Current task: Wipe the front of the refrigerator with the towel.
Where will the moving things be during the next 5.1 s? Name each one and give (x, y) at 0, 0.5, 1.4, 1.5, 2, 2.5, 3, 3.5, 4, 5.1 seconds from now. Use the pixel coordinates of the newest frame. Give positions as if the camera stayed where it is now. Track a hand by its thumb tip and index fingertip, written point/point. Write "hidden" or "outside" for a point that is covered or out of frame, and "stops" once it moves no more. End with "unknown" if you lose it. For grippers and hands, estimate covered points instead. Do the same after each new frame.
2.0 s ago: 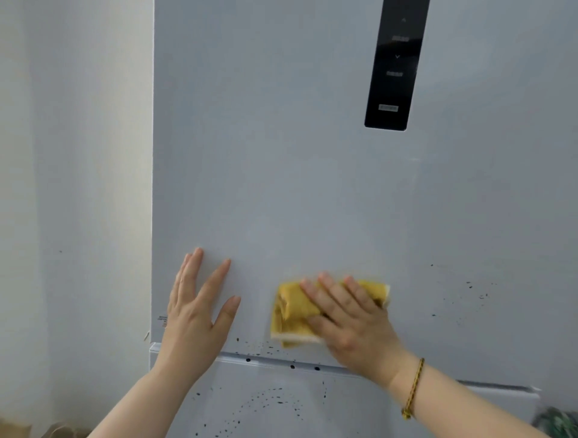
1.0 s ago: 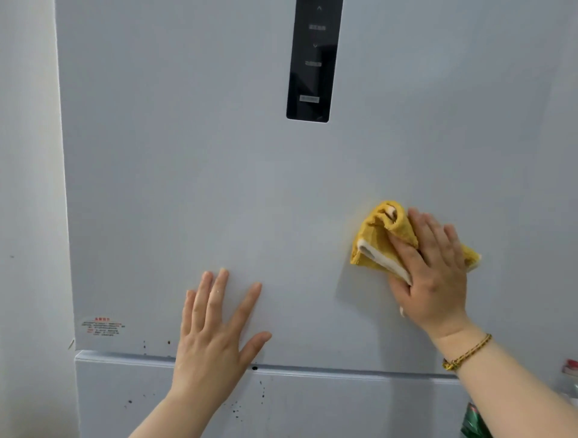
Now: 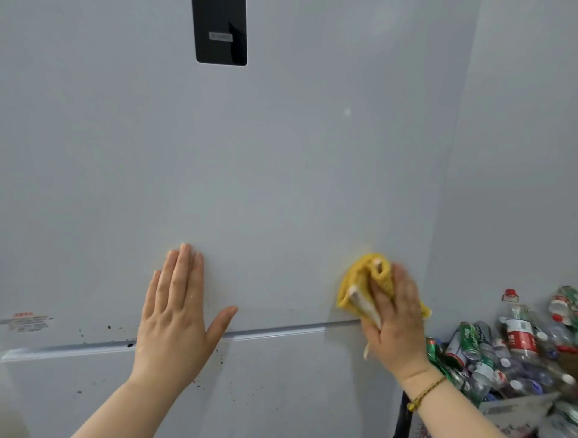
yellow towel: (372, 287) (277, 316) (149, 300) (109, 316) (94, 279) (57, 209) (53, 355) (187, 325) (140, 336) outside
left hand: (233, 290)/(193, 250) (138, 303)/(129, 267) outside outside outside outside outside outside (3, 332)/outside unknown
right hand: (359, 300)/(365, 261) (272, 325)/(276, 287) (133, 309)/(160, 272) (108, 328)/(108, 289) (75, 288)/(101, 253) (53, 226)/(52, 184) (47, 357)/(42, 337) (163, 325)/(198, 300) (151, 345)/(144, 306) unknown

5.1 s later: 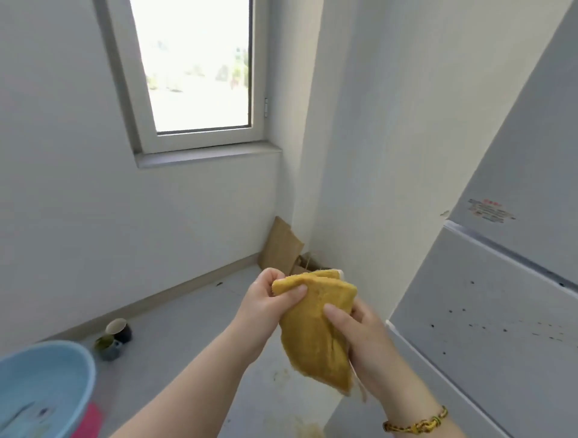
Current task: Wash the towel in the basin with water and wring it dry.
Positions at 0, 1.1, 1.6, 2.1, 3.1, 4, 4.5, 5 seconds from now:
yellow towel: (316, 325) outside (17, 428) (22, 434) outside (15, 433) (19, 434) (4, 425)
left hand: (307, 287)/(289, 288) outside outside outside outside outside outside outside
right hand: (311, 302)/(313, 290) outside (37, 405)/(38, 402) (33, 427)/(23, 427) outside (10, 424)/(21, 415) (35, 415)/(28, 418) outside

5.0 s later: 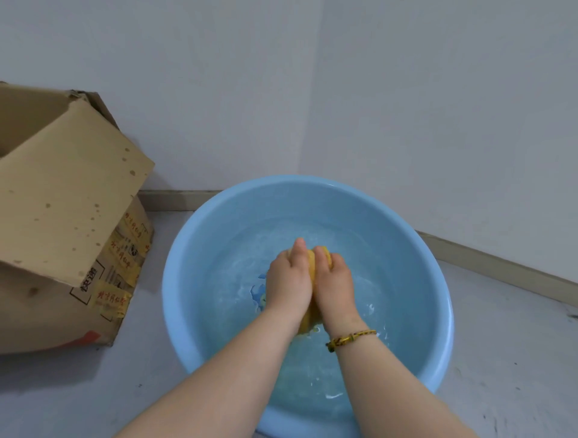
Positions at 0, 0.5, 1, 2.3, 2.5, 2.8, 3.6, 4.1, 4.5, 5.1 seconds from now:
yellow towel: (312, 289) (321, 291) (311, 272) (300, 314) (307, 289) (290, 308) (295, 304) (301, 293) (323, 261) (379, 114)
left hand: (291, 235)/(308, 261) (296, 236)/(317, 256) (303, 241)/(310, 248) (308, 249)/(306, 274) (303, 250)/(287, 262) (300, 259)/(307, 277) (307, 239)/(301, 275) (306, 236)/(310, 247) (318, 255)/(332, 253) (375, 107)/(346, 65)
right hand: (315, 243)/(316, 260) (336, 256)/(336, 268) (289, 300)/(339, 234) (281, 345)/(291, 341) (319, 309)/(324, 301) (308, 297)/(293, 282) (277, 324)/(284, 326) (286, 322)/(296, 312) (290, 285)/(290, 281) (363, 138)/(396, 109)

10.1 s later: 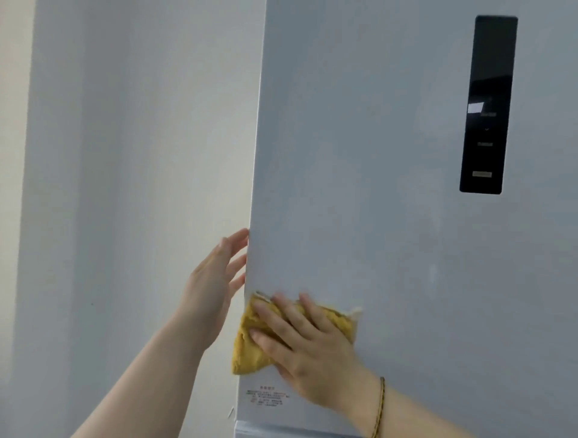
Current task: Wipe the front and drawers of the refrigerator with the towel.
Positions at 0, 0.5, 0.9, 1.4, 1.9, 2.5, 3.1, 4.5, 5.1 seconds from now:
yellow towel: (284, 332) (275, 411) (330, 326) (351, 408) outside outside outside (450, 360) outside
middle refrigerator door: (271, 433) (271, 433) (271, 433) (271, 433) (271, 433) (271, 433) (271, 433) (271, 433) outside
left hand: (225, 236)/(251, 229) (224, 284)/(248, 281) (238, 302)/(252, 286) (341, 398)/(339, 355) outside/(475, 393) (524, 426)/(467, 385) (515, 389)/(454, 351) (262, 434)/(258, 414) outside
right hand: (267, 343)/(254, 321) (260, 422)/(242, 400) (313, 328)/(318, 299) (338, 414)/(329, 382) outside outside outside (422, 351)/(446, 321) outside/(449, 396)

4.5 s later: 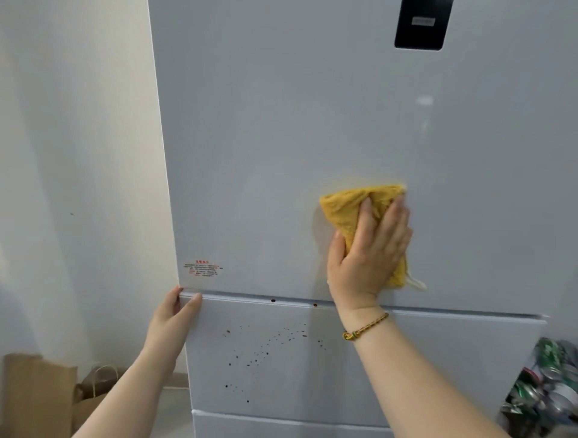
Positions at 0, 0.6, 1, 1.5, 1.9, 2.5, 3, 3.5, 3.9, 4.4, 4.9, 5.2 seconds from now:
yellow towel: (366, 230) (363, 297) (269, 336) (408, 351) (244, 335) (452, 343) (404, 335) (220, 322) (227, 351) (218, 357) (248, 355) (244, 406)
middle refrigerator door: (348, 363) (337, 386) (341, 396) (333, 402) (337, 393) (326, 376) (340, 366) (308, 358) stops
left hand: (201, 294)/(201, 282) (178, 324)/(176, 307) (170, 351)/(165, 333) (167, 354)/(164, 338) (170, 339)/(169, 317) (182, 313)/(175, 293) (187, 294)/(194, 278) (167, 297)/(187, 291) (170, 306)/(184, 290) (162, 315)/(186, 290) (206, 342)/(192, 310) (208, 346)/(201, 314)
right hand: (343, 224)/(368, 196) (359, 298)/(362, 261) (227, 319)/(250, 290) (376, 334)/(391, 325) (209, 325)/(230, 319) (437, 326)/(445, 316) (393, 330)/(405, 314) (198, 338)/(205, 303) (220, 356)/(192, 341) (210, 366)/(182, 348) (234, 360)/(227, 337) (245, 414)/(215, 398)

